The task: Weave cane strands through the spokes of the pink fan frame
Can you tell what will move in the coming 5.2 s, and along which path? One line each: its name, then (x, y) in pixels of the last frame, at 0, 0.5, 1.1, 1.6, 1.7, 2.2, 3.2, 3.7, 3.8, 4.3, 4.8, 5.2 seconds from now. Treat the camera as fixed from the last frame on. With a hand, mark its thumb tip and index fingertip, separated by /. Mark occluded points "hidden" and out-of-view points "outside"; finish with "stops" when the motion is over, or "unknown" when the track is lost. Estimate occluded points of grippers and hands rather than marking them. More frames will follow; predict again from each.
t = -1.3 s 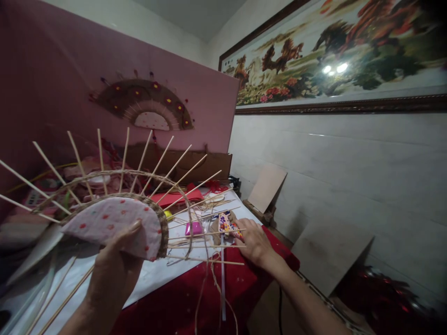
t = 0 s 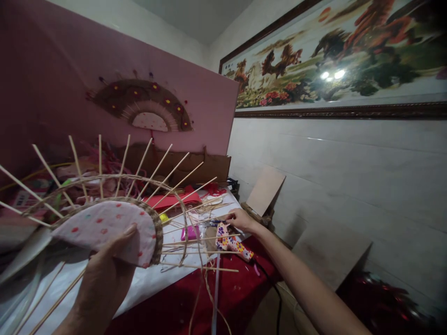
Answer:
pink fan frame with wooden spokes: (110, 223) (111, 223) (111, 225) (109, 226) (108, 227) (108, 226) (110, 226) (104, 226) (103, 226) (106, 226) (119, 227) (112, 229)
floral hot glue gun: (229, 242) (229, 242) (229, 242) (229, 242) (229, 242) (229, 242) (227, 236) (236, 229) (239, 225) (262, 222) (229, 241) (224, 243)
small dark blue cutter: (217, 222) (218, 213) (220, 190) (213, 190) (199, 196) (184, 218) stops
left hand: (134, 229)/(126, 220) (136, 229)/(127, 220) (134, 228)/(125, 218) (136, 228)/(123, 219) (135, 228)/(123, 219) (134, 228)/(123, 217) (133, 229)/(124, 217) (127, 227)/(119, 216) (128, 228)/(120, 217) (134, 227)/(122, 223) (139, 230)/(133, 226) (141, 231)/(131, 228)
right hand: (223, 220)/(224, 220) (222, 212)/(224, 211) (226, 191)/(224, 197) (218, 185)/(216, 189) (210, 192)/(209, 195) (205, 199)/(207, 199) (232, 243)/(231, 238) (237, 237)/(238, 238) (239, 232)/(241, 237) (261, 228)/(255, 229) (220, 258)/(229, 281) (215, 261)/(229, 287)

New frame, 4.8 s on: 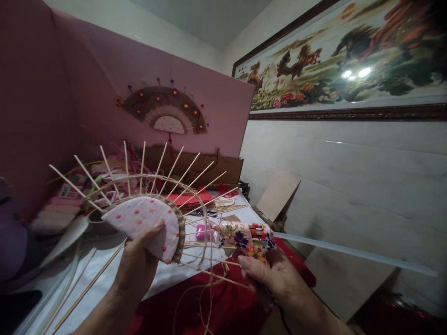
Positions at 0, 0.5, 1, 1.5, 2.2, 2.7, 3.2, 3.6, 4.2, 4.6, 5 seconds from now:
pink fan frame with wooden spokes: (145, 219) (141, 219) (138, 219) (137, 220) hidden hidden hidden (139, 220) (142, 219) (139, 217) (118, 210)
floral hot glue gun: (247, 238) (241, 241) (241, 238) (241, 239) (241, 239) (240, 239) (241, 239) (245, 240) (257, 245) (281, 242) (260, 226)
brown weaving strand: (208, 230) (210, 230) (210, 230) (210, 230) hidden hidden hidden (211, 230) (206, 231) (205, 230) (190, 219)
right hand: (238, 254)/(246, 278) (233, 257)/(245, 283) (231, 253)/(245, 281) (230, 252)/(244, 277) (231, 252)/(245, 277) (231, 253)/(241, 274) (231, 252)/(241, 274) (234, 252)/(245, 277) (246, 260)/(255, 295) (265, 251)/(271, 281) (259, 230)/(256, 226)

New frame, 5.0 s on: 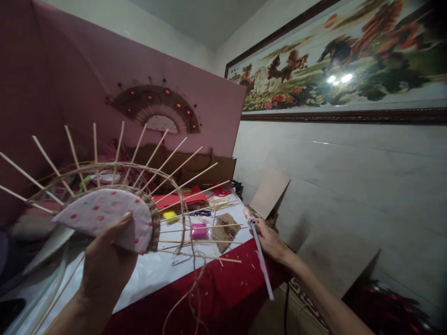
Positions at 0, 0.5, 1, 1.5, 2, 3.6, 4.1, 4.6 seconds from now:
pink fan frame with wooden spokes: (110, 211) (121, 216) (130, 220) (130, 221) (129, 221) (133, 220) stops
floral hot glue gun: (252, 222) (241, 232) stops
brown weaving strand: (184, 219) (195, 224) (208, 230) stops
left hand: (134, 214)/(126, 208) (149, 217)/(137, 213) (161, 224)/(146, 219) (164, 227)/(145, 222) (164, 226)/(146, 224) (161, 222)/(146, 221) stops
right hand: (251, 227)/(249, 224) (254, 219)/(251, 215) (209, 232)/(209, 233) (211, 232)/(209, 233) (213, 233)/(209, 236) (211, 230)/(207, 234) (213, 234)/(208, 229) (222, 244)/(218, 232)

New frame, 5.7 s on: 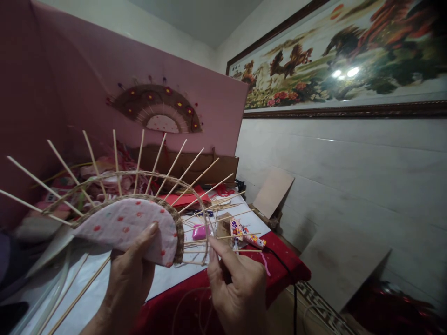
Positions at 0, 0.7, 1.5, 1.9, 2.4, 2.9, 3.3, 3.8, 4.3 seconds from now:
pink fan frame with wooden spokes: (133, 221) (134, 221) (135, 222) (135, 222) (136, 223) (138, 223) (140, 224) (149, 225) (148, 226)
brown weaving strand: (209, 233) (209, 227) (213, 228) (211, 226) (212, 228) (211, 231) (211, 230) (213, 210) (209, 203)
right hand: (217, 252)/(208, 237) (217, 248)/(207, 229) (227, 243)/(221, 228) (222, 246)/(215, 229) (235, 247)/(237, 225) (223, 244)/(225, 225) (228, 246)/(227, 224) (225, 216)/(222, 200) (222, 215)/(217, 192)

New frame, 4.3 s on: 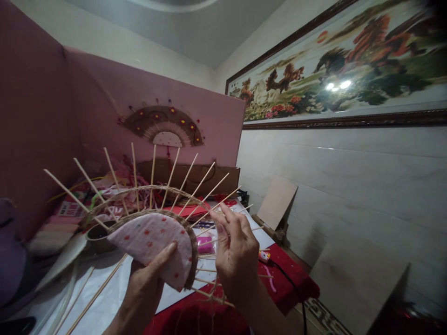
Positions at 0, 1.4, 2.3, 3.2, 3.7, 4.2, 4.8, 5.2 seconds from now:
pink fan frame with wooden spokes: (155, 237) (143, 230) (141, 232) (138, 230) (142, 229) (143, 228) (149, 229) (149, 229)
brown weaving strand: (212, 215) (206, 243) (205, 251) (203, 250) (203, 247) (208, 241) (211, 221) (211, 222)
left hand: (178, 243)/(168, 236) (159, 231)/(153, 226) (179, 244)/(184, 241) (176, 243)/(184, 243) (178, 243)/(183, 242) (182, 243)/(191, 246) (189, 248)/(197, 251) (188, 248)/(195, 251)
right hand: (224, 226)/(219, 204) (247, 283)/(245, 268) (210, 272)/(204, 276) (211, 285)/(202, 296) (208, 285)/(197, 293) (222, 258)/(219, 262) (209, 212)/(209, 219) (211, 215)/(208, 216)

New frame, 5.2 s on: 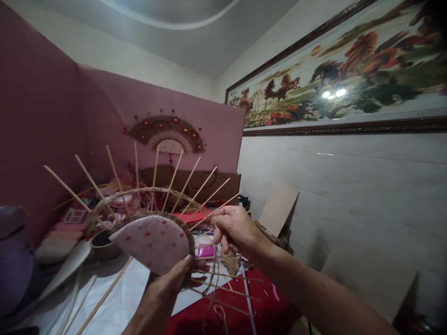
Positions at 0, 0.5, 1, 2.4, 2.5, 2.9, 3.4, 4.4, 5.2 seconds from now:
pink fan frame with wooden spokes: (154, 235) (156, 234) (157, 235) (154, 235) (154, 235) (155, 235) (155, 235) (142, 235) (140, 237)
brown weaving strand: (214, 228) (215, 227) (209, 215) (208, 216) (208, 216) (206, 215) (203, 212) (207, 250) (202, 264)
left hand: (192, 254)/(199, 258) (191, 254)/(199, 259) (192, 254)/(200, 260) (191, 253)/(199, 257) (191, 253)/(198, 256) (192, 253)/(198, 257) (191, 253)/(199, 256) (182, 247)/(189, 249) (179, 245)/(184, 245)
right hand: (214, 222)/(211, 223) (215, 208)/(213, 211) (207, 209)/(205, 211) (209, 214)/(200, 212) (209, 213)/(200, 212) (206, 212)/(199, 211) (206, 221)/(198, 211) (219, 274)/(224, 295) (202, 293)/(197, 302)

